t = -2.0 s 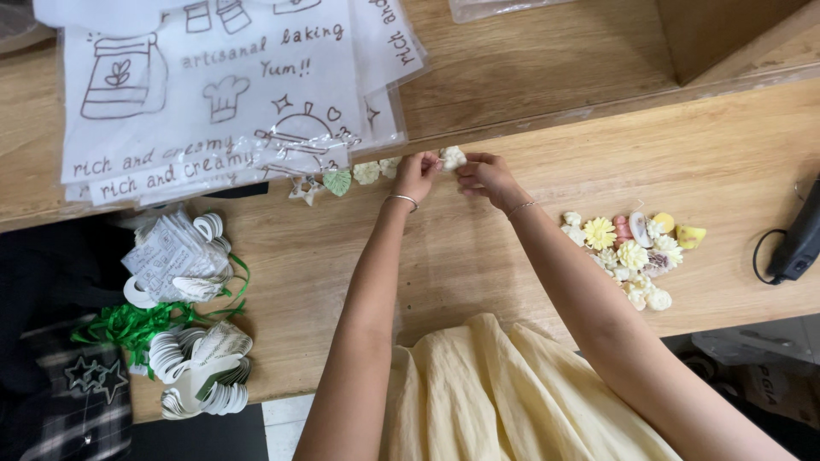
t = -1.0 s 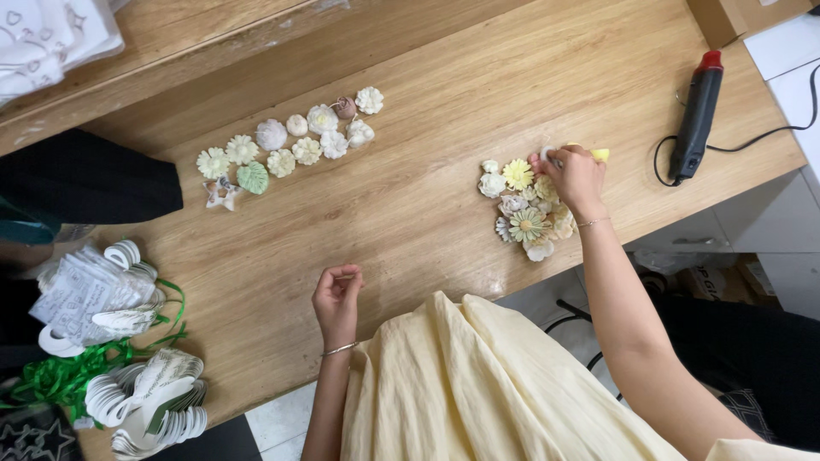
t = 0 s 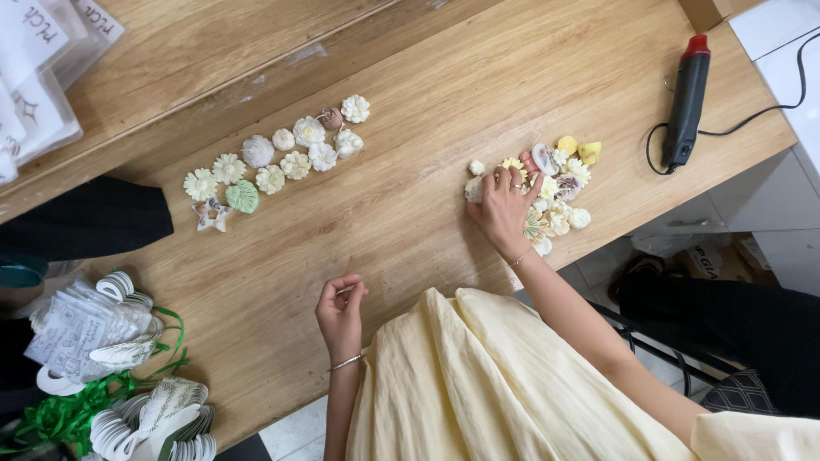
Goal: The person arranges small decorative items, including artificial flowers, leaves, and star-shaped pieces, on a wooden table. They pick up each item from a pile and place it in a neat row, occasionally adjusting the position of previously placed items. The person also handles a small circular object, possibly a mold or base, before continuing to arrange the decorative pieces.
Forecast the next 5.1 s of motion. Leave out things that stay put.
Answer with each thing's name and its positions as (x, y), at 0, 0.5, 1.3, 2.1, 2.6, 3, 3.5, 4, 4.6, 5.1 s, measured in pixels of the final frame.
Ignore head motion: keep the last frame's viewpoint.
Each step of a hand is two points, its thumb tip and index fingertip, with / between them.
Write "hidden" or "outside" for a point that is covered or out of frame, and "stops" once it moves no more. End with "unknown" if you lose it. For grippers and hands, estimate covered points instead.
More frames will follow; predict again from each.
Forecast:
white ruffled flower candle: (475, 190) (387, 136) (363, 128) stops
round white wax disc: (545, 159) (545, 159) (538, 153) (428, 225) (422, 249) (450, 250) (459, 300) (464, 300) (426, 255) (418, 250)
left hand: (359, 284)/(356, 280) (342, 286)/(340, 283) (366, 277)/(364, 274) (408, 240)/(424, 226) (411, 254)/(407, 263) (423, 271)/(421, 255) (430, 329)/(421, 337) (433, 330)/(427, 330) (425, 264)/(416, 239) (423, 283)/(394, 228)
right hand: (471, 205)/(489, 179) (387, 150)/(389, 121) (524, 155)/(543, 153) (464, 211)/(456, 186) (446, 236)/(433, 235) (455, 244)/(454, 227) (484, 270)/(493, 281) (484, 279)/(498, 277) (443, 242)/(442, 237) (444, 228)/(429, 229)

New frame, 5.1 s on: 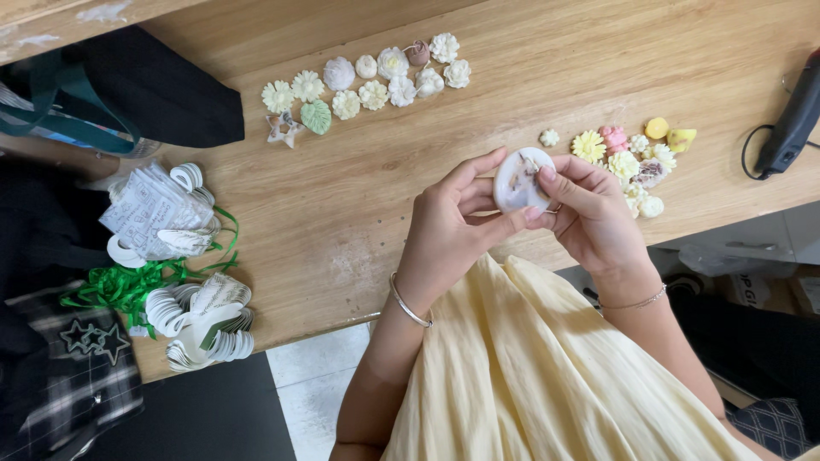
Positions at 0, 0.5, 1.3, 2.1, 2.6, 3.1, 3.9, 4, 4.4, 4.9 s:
round white wax disc: (524, 183) (494, 207) (334, 175) (299, 162) (295, 168) stops
yellow daisy candle: (588, 146) (588, 146) (588, 146) (588, 146) (588, 146) (588, 146) (516, 168) (482, 186) (450, 216) (450, 228)
left hand: (529, 213)/(506, 156) (491, 220)/(482, 180) (330, 185)/(322, 167) (294, 164)/(280, 161) (307, 187)/(292, 185) (396, 239)/(391, 232) (464, 213)/(454, 186) (476, 204)/(473, 184) (462, 223)/(451, 217) (458, 238)/(457, 223)
right hand: (551, 170)/(533, 169) (500, 180)/(502, 172) (553, 208)/(582, 142) (536, 193)/(539, 177) (583, 180)/(584, 167) (596, 162)/(619, 150) (519, 192)/(527, 152) (495, 210)/(494, 171) (469, 238)/(465, 197) (469, 223)/(470, 211)

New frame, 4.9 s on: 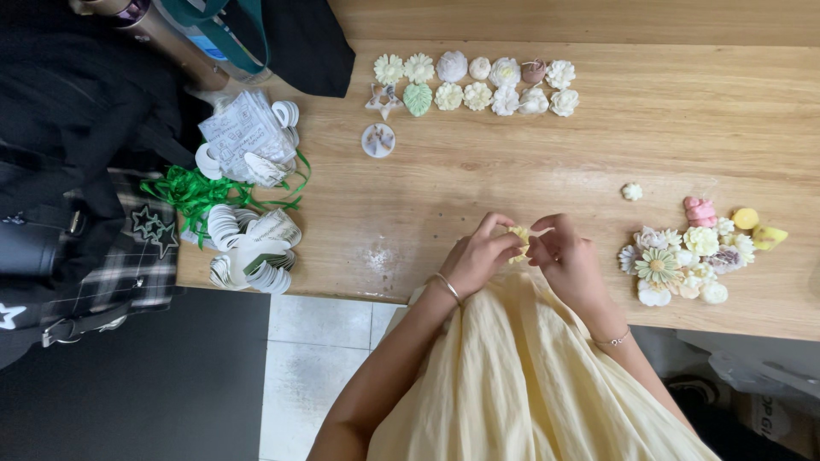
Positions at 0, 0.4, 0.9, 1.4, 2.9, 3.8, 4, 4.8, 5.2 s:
yellow daisy candle: (518, 241) (461, 174) (425, 131) (421, 127) stops
tiny white flower candle: (632, 191) (632, 191) (632, 191) (632, 191) (526, 209) (471, 175) (455, 138) (441, 125) (441, 125)
left hand: (517, 254)/(521, 240) (454, 179)/(457, 172) (421, 128)/(420, 127) (420, 141)/(416, 129) (521, 216)/(522, 199) (478, 179)/(471, 174) (450, 146)/(451, 139) (461, 153)/(455, 153) (465, 202)/(465, 194)
right hand: (533, 244)/(538, 233) (529, 231)/(533, 213) (550, 252)/(550, 236) (610, 219)/(621, 204) (531, 224)/(537, 205) (567, 224)/(561, 213) (586, 227)/(581, 216) (643, 283)/(677, 273) (646, 272)/(692, 256)

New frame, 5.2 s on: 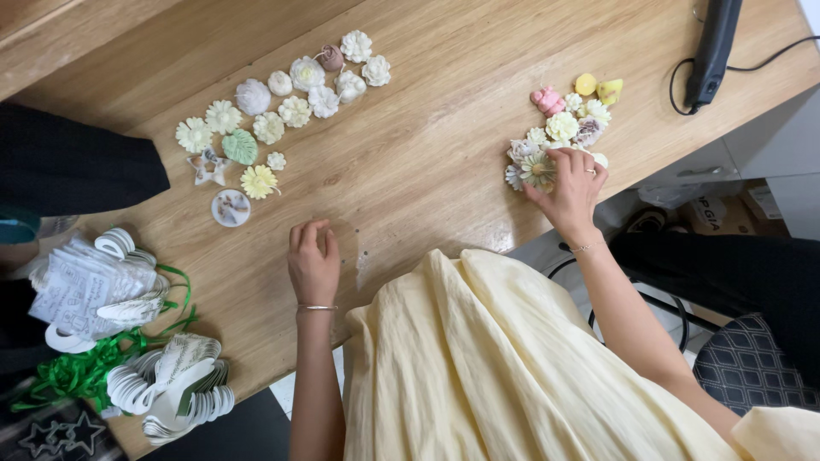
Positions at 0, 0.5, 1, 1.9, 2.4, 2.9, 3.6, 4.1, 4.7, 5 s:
green daisy candle: (538, 170) (431, 184) (414, 191) (407, 190) (353, 188) (303, 152) (299, 159) (293, 162) stops
left hand: (330, 230)/(326, 221) (424, 198)/(422, 157) (413, 211)/(410, 166) (404, 205)/(398, 163) (311, 186)/(351, 173) (312, 159)/(299, 151) (315, 170)/(273, 163) (331, 259)/(330, 248) (347, 249)/(352, 266) (355, 244)/(361, 257)
right hand: (524, 186)/(548, 151) (433, 222)/(438, 153) (438, 201)/(445, 181) (425, 219)/(427, 203) (495, 168)/(490, 156) (461, 205)/(451, 193) (453, 219)/(443, 207) (522, 195)/(527, 162) (537, 198)/(559, 154) (527, 193)/(555, 159)

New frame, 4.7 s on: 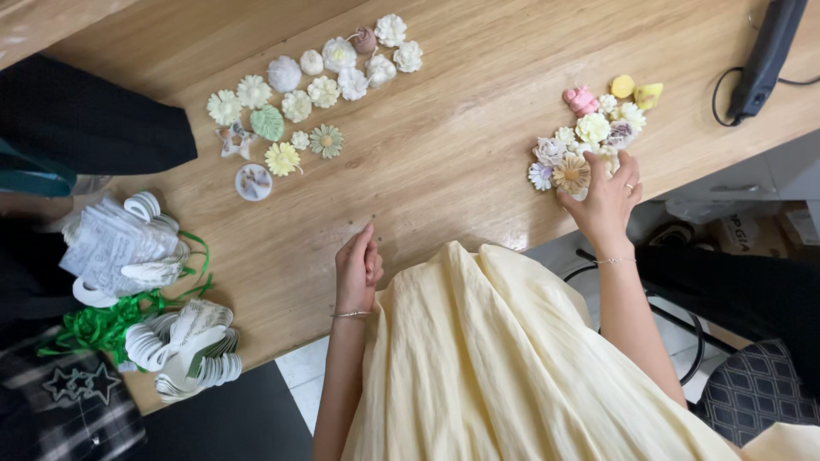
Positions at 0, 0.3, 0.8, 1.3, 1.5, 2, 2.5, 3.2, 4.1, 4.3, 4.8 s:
peach daisy candle: (571, 173) (572, 176) (459, 196) (401, 201) (386, 202) (390, 204) (367, 191) (361, 144) (360, 115) stops
left hand: (367, 230)/(370, 247) (375, 226)/(381, 240) (458, 206)/(445, 165) (412, 206)/(390, 170) (400, 207)/(365, 170) (402, 208)/(384, 181) (387, 220)/(342, 175) (382, 153)/(341, 127) (379, 131)/(337, 100) (373, 144)/(329, 113) (390, 227)/(365, 202)
right hand: (560, 199)/(588, 156) (551, 192)/(584, 160) (460, 219)/(476, 163) (431, 192)/(430, 180) (417, 207)/(419, 200) (410, 214)/(410, 206) (421, 173)/(419, 157) (467, 221)/(465, 212) (496, 228)/(495, 216) (511, 218)/(510, 208) (542, 191)/(570, 174)

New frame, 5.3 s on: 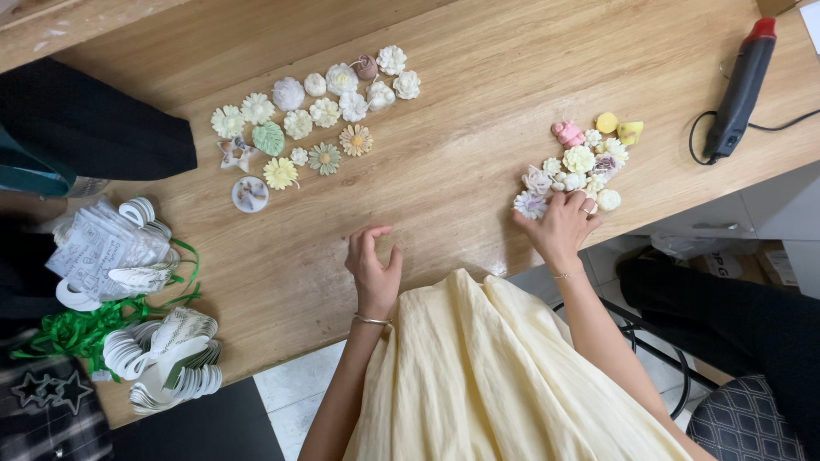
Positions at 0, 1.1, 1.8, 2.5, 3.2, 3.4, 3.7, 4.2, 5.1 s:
lavender daisy candle: (529, 205) (426, 163) (389, 123) stops
pale mauve rose candle: (537, 179) (537, 179) (537, 179) (537, 179) (490, 183) (454, 196) (441, 200) (414, 109) (423, 117)
left hand: (401, 244)/(388, 227) (396, 222)/(380, 197) (374, 254)/(365, 243) (409, 255)/(398, 258) (409, 243)/(403, 224) (432, 223)/(429, 193) (434, 218)/(428, 187) (362, 271)/(360, 255) (379, 265)/(379, 254)
right hand: (513, 216)/(551, 204) (446, 166)/(443, 161) (408, 124)/(407, 123) (533, 199)/(552, 168) (481, 196)/(500, 160) (449, 214)/(466, 167) (440, 213)/(449, 175) (412, 118)/(421, 96) (479, 165)/(496, 133)

